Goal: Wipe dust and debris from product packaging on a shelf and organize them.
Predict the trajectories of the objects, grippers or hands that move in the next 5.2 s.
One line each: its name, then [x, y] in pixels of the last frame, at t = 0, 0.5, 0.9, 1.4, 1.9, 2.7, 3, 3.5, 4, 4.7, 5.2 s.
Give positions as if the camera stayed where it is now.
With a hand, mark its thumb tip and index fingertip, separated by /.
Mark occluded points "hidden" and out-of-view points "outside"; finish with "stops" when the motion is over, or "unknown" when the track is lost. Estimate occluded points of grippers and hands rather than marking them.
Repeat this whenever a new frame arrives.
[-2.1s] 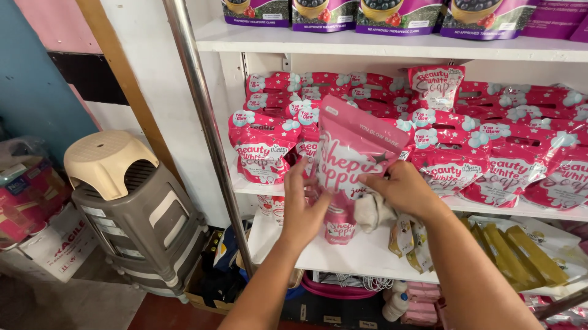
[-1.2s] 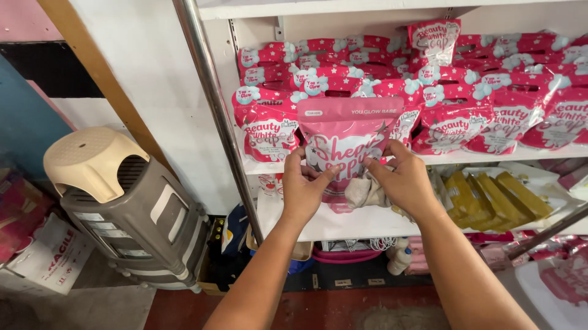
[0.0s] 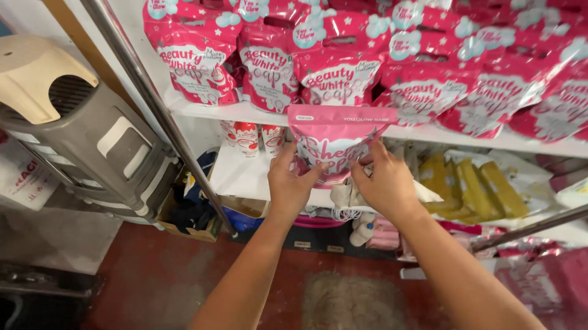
pink Shepu Appu pouch: [336, 147] [306, 154] [307, 171] [310, 182] [310, 182] [309, 182] [314, 180] stops
beige cleaning cloth: [347, 195] [320, 198] [322, 207] [319, 210] [317, 209] [313, 208] [314, 209] [312, 211] [318, 213] [308, 216] [326, 231]
left hand: [325, 167]/[303, 147] [303, 172]/[284, 149] [307, 181]/[295, 167] [308, 187]/[299, 177] [307, 186]/[299, 176] [305, 193]/[290, 170] [305, 198]/[294, 173] [296, 204]/[298, 179] [301, 210]/[298, 172] [296, 200]/[289, 159] [313, 218]/[316, 175]
right hand: [353, 165]/[368, 154] [327, 176]/[338, 167] [327, 191]/[334, 175] [323, 196]/[332, 178] [322, 195]/[333, 178] [308, 199]/[343, 179] [308, 201]/[346, 182] [316, 220]/[323, 192] [325, 227]/[339, 187] [315, 234]/[337, 188] [329, 253]/[360, 207]

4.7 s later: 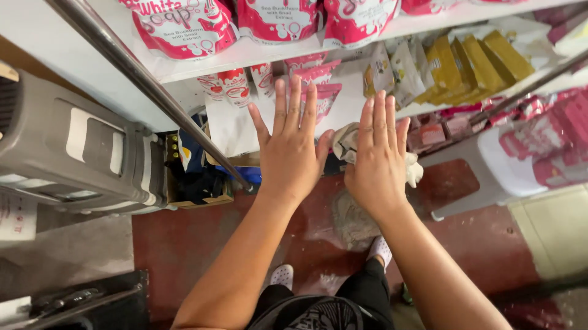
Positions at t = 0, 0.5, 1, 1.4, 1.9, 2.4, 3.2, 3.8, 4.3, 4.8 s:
beige cleaning cloth: [346, 145] [374, 154] [513, 178] outside outside outside outside outside outside outside
left hand: [329, 132]/[309, 85] [355, 146]/[346, 94] [488, 169]/[514, 113] [548, 169]/outside outside outside outside outside outside outside
right hand: [358, 162]/[374, 101] [381, 176]/[409, 115] [512, 204]/[579, 153] [585, 219]/outside outside outside outside outside outside outside

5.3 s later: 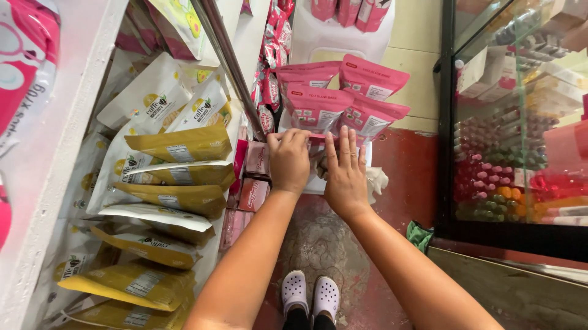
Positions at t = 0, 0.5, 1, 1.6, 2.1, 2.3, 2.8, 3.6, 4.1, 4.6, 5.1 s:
pink Shepu Appu pouch: [315, 139] [315, 149] [298, 170] [283, 204] [242, 313] outside outside outside outside outside outside
beige cleaning cloth: [374, 181] [324, 180] [316, 226] [295, 257] outside outside outside outside outside hidden hidden
left hand: [304, 142]/[309, 134] [288, 162]/[292, 148] [258, 205]/[259, 195] [227, 315]/[224, 312] outside outside outside outside outside outside outside
right hand: [335, 170]/[332, 134] [333, 193]/[353, 152] [318, 227]/[336, 169] [296, 261]/[296, 225] outside outside outside outside outside unknown

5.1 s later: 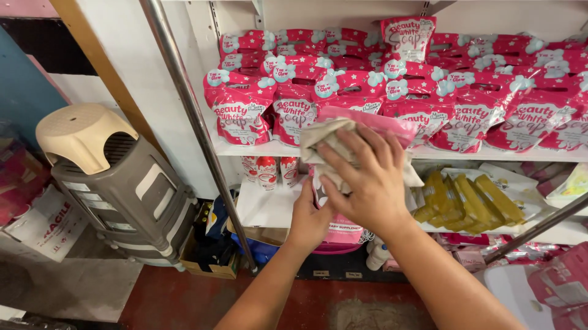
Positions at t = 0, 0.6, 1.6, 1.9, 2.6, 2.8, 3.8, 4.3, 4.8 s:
pink Shepu Appu pouch: [345, 170] [357, 165] [348, 128] [340, 130] [314, 138] [321, 145] [343, 144] [331, 142] [357, 141]
beige cleaning cloth: [333, 142] [418, 121] [382, 143] [406, 155] [348, 203] [377, 149] [334, 138] [350, 211] [382, 153]
left hand: [338, 196]/[328, 174] [347, 182]/[338, 168] [331, 139]/[335, 139] [325, 141]/[330, 137] [304, 152]/[301, 138] [313, 156]/[308, 141] [316, 158]/[332, 148] [309, 144]/[328, 143] [336, 155]/[337, 140]
right hand: [326, 176]/[324, 148] [415, 145]/[421, 129] [382, 160]/[395, 138] [405, 171]/[412, 154] [357, 216]/[350, 202] [381, 173]/[380, 150] [342, 167]/[327, 141] [358, 221]/[352, 220] [348, 176]/[387, 131]

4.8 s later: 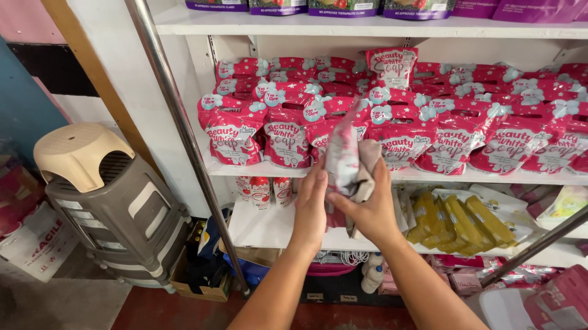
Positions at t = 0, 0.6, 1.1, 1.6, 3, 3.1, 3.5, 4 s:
pink Shepu Appu pouch: [342, 160] [343, 179] [334, 181] [331, 183] [316, 175] [314, 161] [302, 166] [303, 163]
beige cleaning cloth: [366, 172] [393, 178] [342, 168] [345, 149] [334, 172] [323, 180] [333, 180] [330, 214]
left hand: [321, 174]/[324, 159] [342, 211]/[332, 183] [342, 218]/[326, 182] [329, 215]/[319, 177] [302, 179]/[307, 168] [296, 175]/[307, 164] [296, 166]/[298, 161] [276, 151]/[288, 149]
right hand: [333, 194]/[370, 152] [374, 190]/[378, 171] [344, 193]/[336, 165] [354, 165]/[339, 140] [338, 193]/[328, 160] [329, 207]/[317, 175] [337, 205]/[323, 175] [339, 236]/[323, 221]

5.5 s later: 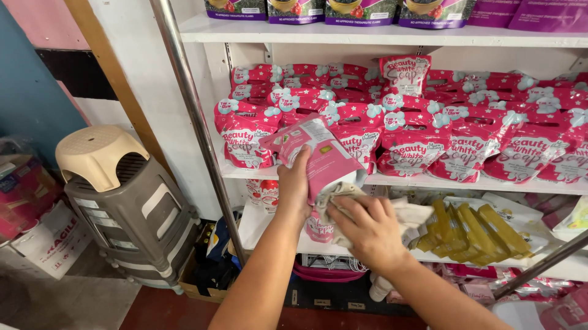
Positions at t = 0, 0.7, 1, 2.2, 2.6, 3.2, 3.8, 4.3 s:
pink Shepu Appu pouch: [317, 156] [320, 150] [316, 150] [337, 149] [364, 153] [332, 150] [336, 163] [349, 184]
beige cleaning cloth: [354, 206] [350, 218] [360, 197] [375, 220] [366, 214] [365, 207] [352, 215] [363, 234]
left hand: [305, 147]/[297, 160] [309, 142]/[298, 148] [308, 145]/[294, 149] [346, 186]/[318, 156] [340, 202]/[341, 171] [325, 177]/[303, 151] [329, 189]/[310, 161] [341, 209]/[318, 179]
right hand: [351, 230]/[330, 207] [346, 207]/[347, 192] [365, 183]/[371, 172] [358, 190]/[373, 166] [353, 181]/[360, 176] [347, 178]/[356, 158] [342, 196]/[354, 174] [353, 215]/[368, 197]

